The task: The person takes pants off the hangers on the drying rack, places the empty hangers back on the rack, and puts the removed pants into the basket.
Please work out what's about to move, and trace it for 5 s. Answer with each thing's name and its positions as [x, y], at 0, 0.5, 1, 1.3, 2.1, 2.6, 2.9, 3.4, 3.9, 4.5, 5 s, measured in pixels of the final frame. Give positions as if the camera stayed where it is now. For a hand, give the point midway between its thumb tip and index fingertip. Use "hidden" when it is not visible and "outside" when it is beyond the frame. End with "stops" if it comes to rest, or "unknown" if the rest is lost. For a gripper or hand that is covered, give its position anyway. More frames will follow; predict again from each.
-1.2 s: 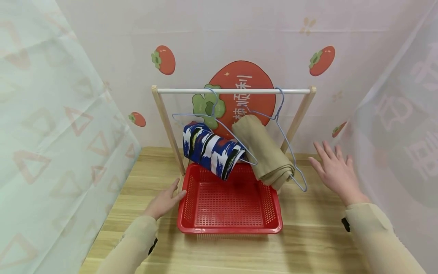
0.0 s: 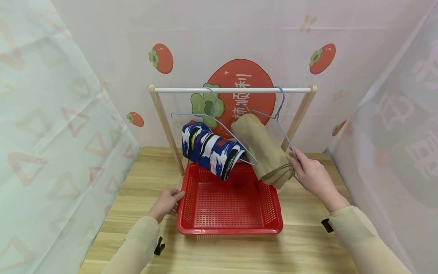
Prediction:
khaki pants: [264, 151] [264, 151] [264, 151] [266, 151] [270, 152] [274, 152] [276, 151] [279, 151] [283, 156] [288, 160] [290, 166]
blue wire hanger: [275, 132] [276, 132] [277, 132] [277, 131] [279, 130] [283, 129] [288, 127] [293, 127] [298, 132] [307, 138] [309, 143]
right hand: [289, 155] [293, 158] [297, 164] [298, 162] [306, 157] [312, 156] [317, 155] [326, 156] [334, 163] [344, 172] [346, 177]

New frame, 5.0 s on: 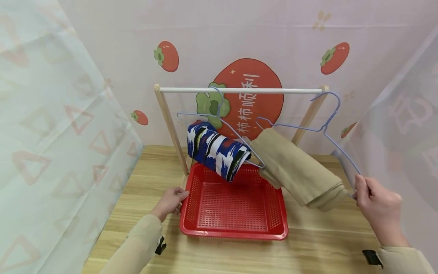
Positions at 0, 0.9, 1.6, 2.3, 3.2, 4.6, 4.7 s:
khaki pants: [298, 169] [299, 172] [300, 171] [299, 168] [288, 166] [285, 162] [283, 162]
blue wire hanger: [318, 146] [323, 150] [326, 149] [331, 148] [317, 149] stops
left hand: [185, 196] [225, 198] [285, 208] [309, 208] [329, 202] [305, 186] [302, 186]
right hand: [358, 184] [360, 188] [362, 188] [365, 191] [345, 194] [341, 196] [341, 196]

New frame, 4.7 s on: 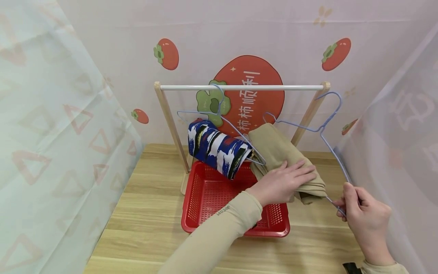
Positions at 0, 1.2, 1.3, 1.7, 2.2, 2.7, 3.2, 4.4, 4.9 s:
khaki pants: [285, 160] [283, 155] [283, 155] [285, 159] [287, 160] [289, 162] [290, 165] [294, 172] [298, 173]
blue wire hanger: [316, 148] [319, 150] [319, 150] [321, 151] [323, 152] [328, 155] [327, 156] [315, 162] [316, 163]
left hand: [303, 183] [297, 177] [296, 178] [279, 177] [271, 170] [278, 174] [275, 178] [278, 163] [277, 155]
right hand: [342, 193] [344, 197] [345, 197] [346, 199] [349, 199] [355, 203] [357, 205] [350, 206] [351, 207]

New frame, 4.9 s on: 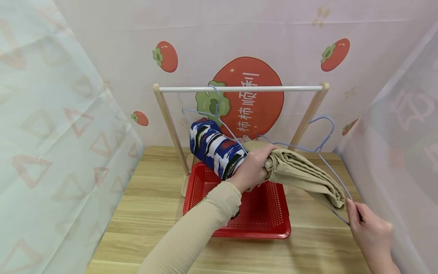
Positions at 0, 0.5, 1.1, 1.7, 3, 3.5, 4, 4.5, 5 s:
khaki pants: [297, 174] [295, 176] [292, 184] [285, 180] [285, 192] [282, 193] [284, 194] [286, 190] [288, 188]
blue wire hanger: [315, 164] [313, 166] [311, 170] [312, 166] [310, 135] [307, 136] stops
left hand: [276, 156] [273, 157] [273, 167] [273, 158] [280, 170] [276, 172] [278, 175] [281, 168] [282, 166]
right hand: [351, 209] [350, 208] [350, 211] [349, 206] [342, 170] [338, 170] [320, 193] [293, 209] [297, 207]

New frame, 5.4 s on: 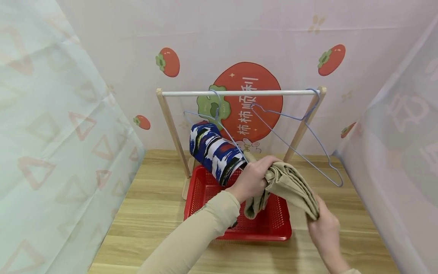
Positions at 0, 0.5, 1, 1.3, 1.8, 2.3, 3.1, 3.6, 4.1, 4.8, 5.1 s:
khaki pants: [282, 187] [294, 187] [272, 181] [257, 176] [245, 170] [242, 171] [236, 165] [236, 178] [239, 191] [236, 211] [234, 211]
left hand: [276, 167] [268, 171] [238, 168] [227, 158] [216, 150] [216, 150] [212, 144] [207, 162] [203, 182] [203, 213] [204, 214]
right hand: [310, 200] [344, 176] [310, 170] [295, 166] [279, 158] [274, 162] [267, 158] [261, 171] [261, 198] [261, 228] [262, 229]

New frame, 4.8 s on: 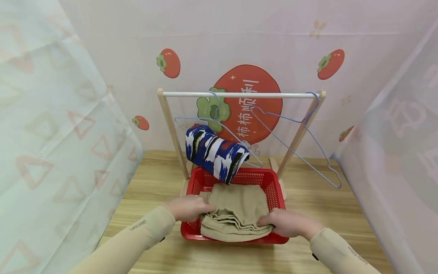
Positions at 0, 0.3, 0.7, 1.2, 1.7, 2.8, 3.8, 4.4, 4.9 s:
left hand: [201, 215] [203, 215] [203, 219] [197, 221] [196, 194] [158, 124] [166, 117] stops
right hand: [260, 230] [261, 231] [260, 228] [265, 226] [274, 201] [257, 162] [249, 164] [247, 162] [245, 161]

